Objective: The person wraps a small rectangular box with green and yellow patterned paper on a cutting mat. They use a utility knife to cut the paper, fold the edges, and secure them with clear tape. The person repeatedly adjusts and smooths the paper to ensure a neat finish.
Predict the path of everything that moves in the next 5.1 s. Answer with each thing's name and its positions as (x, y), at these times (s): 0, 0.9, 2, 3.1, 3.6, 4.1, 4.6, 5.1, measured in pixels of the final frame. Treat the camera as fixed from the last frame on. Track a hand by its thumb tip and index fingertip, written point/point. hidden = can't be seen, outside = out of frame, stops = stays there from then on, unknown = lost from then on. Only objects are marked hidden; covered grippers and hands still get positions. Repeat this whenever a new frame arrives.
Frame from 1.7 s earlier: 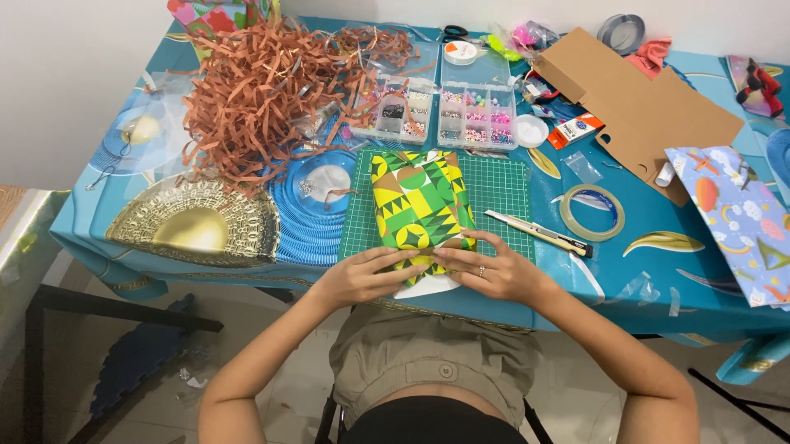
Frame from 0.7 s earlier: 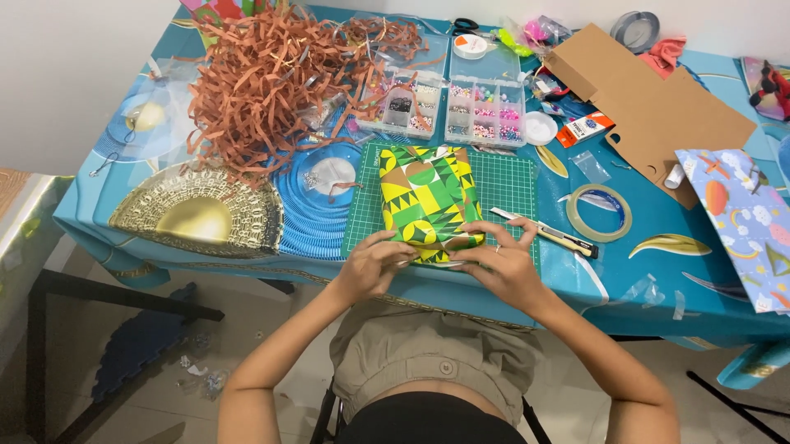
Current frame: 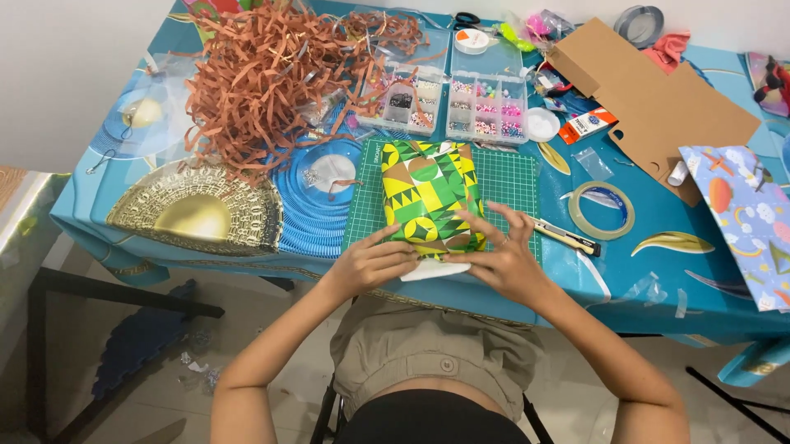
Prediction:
box wrapped in green and yellow patterned paper: (431, 201) (433, 191) (434, 184) (435, 184) (439, 183) stops
left hand: (415, 263)/(419, 263) (393, 268)/(392, 258) (400, 239)/(407, 237) (423, 231)/(434, 217) (443, 236)/(445, 223) stops
right hand: (455, 265)/(450, 261) (460, 266)/(443, 258) (463, 238)/(455, 239) (450, 240)/(443, 217) (475, 228)/(466, 227) (613, 219)/(610, 215) (602, 233)/(601, 223) (573, 270)/(585, 266)

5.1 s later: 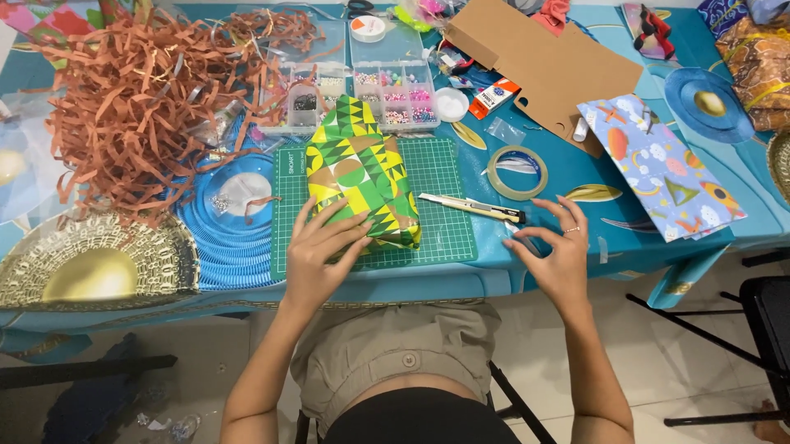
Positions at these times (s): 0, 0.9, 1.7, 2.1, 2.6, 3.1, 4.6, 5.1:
piece of clear tape: (511, 231) (510, 232) (505, 218) (433, 236) (388, 242) (381, 239) (374, 231) (373, 231)
right hand: (507, 241)/(517, 235) (522, 233)/(511, 235) (504, 220)/(510, 224) (434, 237)/(438, 233) (406, 246)/(404, 247) (404, 251)/(390, 242) (385, 246)/(372, 227) (379, 229)/(373, 229)

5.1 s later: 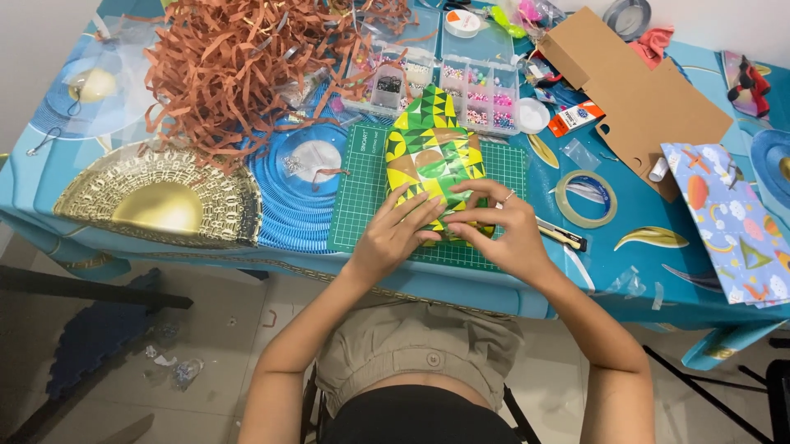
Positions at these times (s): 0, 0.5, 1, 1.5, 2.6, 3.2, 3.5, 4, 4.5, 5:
box wrapped in green and yellow patterned paper: (436, 174) (435, 174) (435, 174) (435, 175) (435, 175) (442, 176) (448, 174) (455, 176) (454, 173) (450, 171)
piece of clear tape: (657, 296) (657, 296) (657, 296) (657, 296) (657, 296) (657, 296) (657, 296) (657, 296) (657, 296) (674, 290)
left hand: (446, 236)/(445, 206) (442, 233)/(443, 207) (442, 228)/(442, 205) (441, 225)/(445, 212) (443, 227)/(443, 219) (445, 235)/(445, 225) (438, 251)/(450, 223) (438, 247)/(446, 205) (437, 243)/(444, 200) (436, 241)/(443, 203)
right hand: (452, 223)/(447, 221) (458, 220)/(453, 216) (450, 223)/(455, 225) (452, 230)/(453, 235) (445, 216)/(470, 194) (642, 246)/(623, 246) (634, 274)/(627, 262) (654, 283)/(661, 269) (649, 306)/(671, 303) (697, 294)/(675, 300)

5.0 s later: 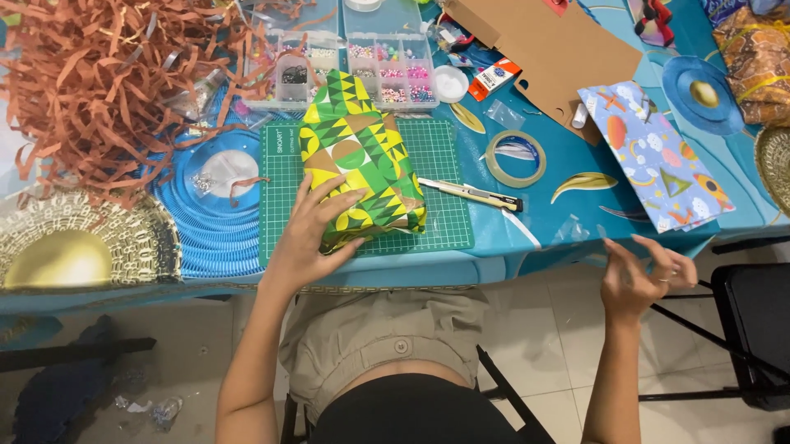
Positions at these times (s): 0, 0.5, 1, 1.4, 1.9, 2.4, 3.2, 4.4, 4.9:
box wrapped in green and yellow patterned paper: (360, 164) (358, 167) (352, 169) (349, 170) (347, 169) (347, 168) (333, 172) (354, 182) (374, 243)
piece of clear tape: (604, 234) (640, 245) (377, 244) (353, 229) (358, 228) (358, 230) hidden hidden hidden
left hand: (365, 237)/(357, 199) (364, 238)/(360, 202) (362, 231)/(367, 210) (357, 230)/(364, 208) (355, 229)/(367, 210) (359, 234)/(367, 214) (299, 208)/(272, 158) (345, 221)/(301, 155) (369, 206)/(364, 135)
right hand: (623, 234)/(605, 244) (663, 253)/(656, 248) (385, 241)/(395, 252) (374, 229)/(362, 238) (373, 226)/(359, 235) (373, 234)/(368, 237) (404, 239)/(404, 202) (394, 213)/(423, 160) (399, 178)/(391, 161)

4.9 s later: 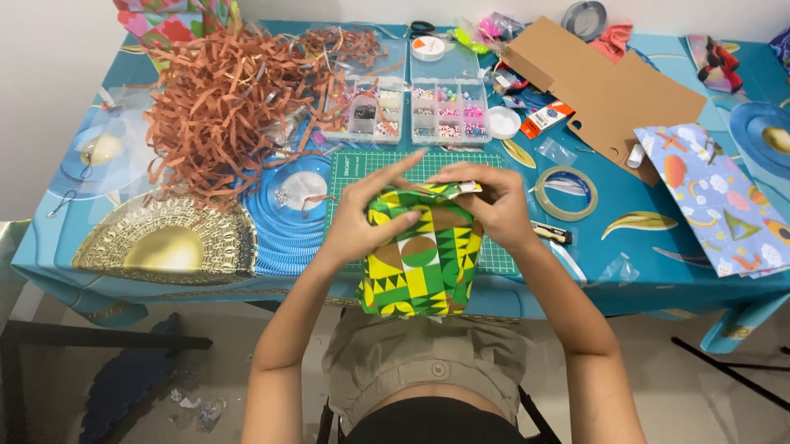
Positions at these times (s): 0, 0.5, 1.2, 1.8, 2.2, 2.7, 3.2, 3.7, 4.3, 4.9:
box wrapped in green and yellow patterned paper: (422, 249) (412, 244) (413, 246) (413, 243) (413, 242) (408, 246) stops
piece of clear tape: (625, 268) (625, 268) (625, 268) (625, 268) (625, 268) (625, 268) (625, 269) (654, 284) (415, 192) (391, 200)
left hand: (421, 215)/(422, 153) (390, 190)/(394, 177) (399, 194)/(407, 195) (390, 189)/(406, 195) (387, 188)/(405, 192) (385, 190)/(402, 195) (382, 190)/(400, 194) (382, 190)/(401, 194) (386, 189)/(399, 201) (383, 186)/(397, 200)
right hand: (449, 195)/(443, 179) (416, 224)/(405, 191) (595, 188)/(583, 184) (596, 278)/(615, 267) (609, 284)/(630, 284) (620, 285)/(627, 297) (619, 280)/(624, 279) (660, 286)/(660, 287) (426, 188)/(427, 193) (400, 202)/(406, 208)

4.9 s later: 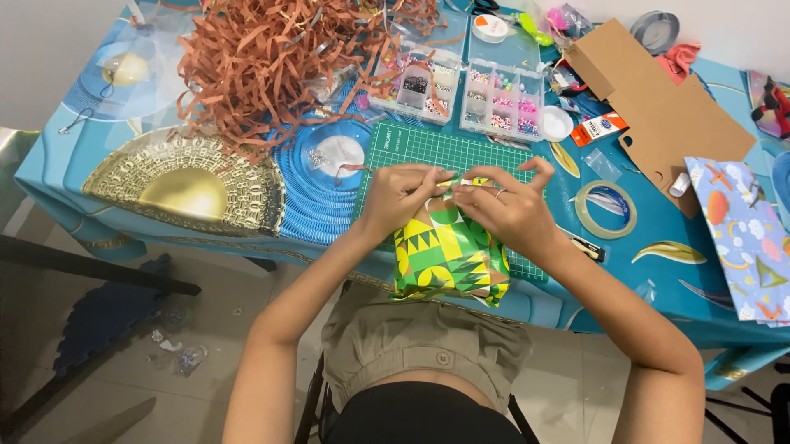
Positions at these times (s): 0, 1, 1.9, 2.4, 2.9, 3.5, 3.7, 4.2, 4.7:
box wrapped in green and yellow patterned paper: (449, 243) (453, 242) (455, 187) (462, 178) (454, 172) (461, 232) (455, 255) (454, 242) (457, 231)
left hand: (437, 172)/(447, 189) (434, 170)/(445, 189) (434, 223)/(397, 143) (441, 253)/(402, 174) (424, 221)/(388, 183) (393, 269)/(396, 232) (404, 267)/(400, 263) (404, 209)/(390, 169) (423, 191)/(416, 172)
right hand: (457, 194)/(462, 200) (487, 215)/(457, 197) (492, 219)/(529, 147) (503, 216)/(551, 141) (495, 221)/(547, 161) (500, 256)/(526, 228) (528, 279)/(524, 251) (511, 220)/(505, 177) (497, 219)/(519, 173)

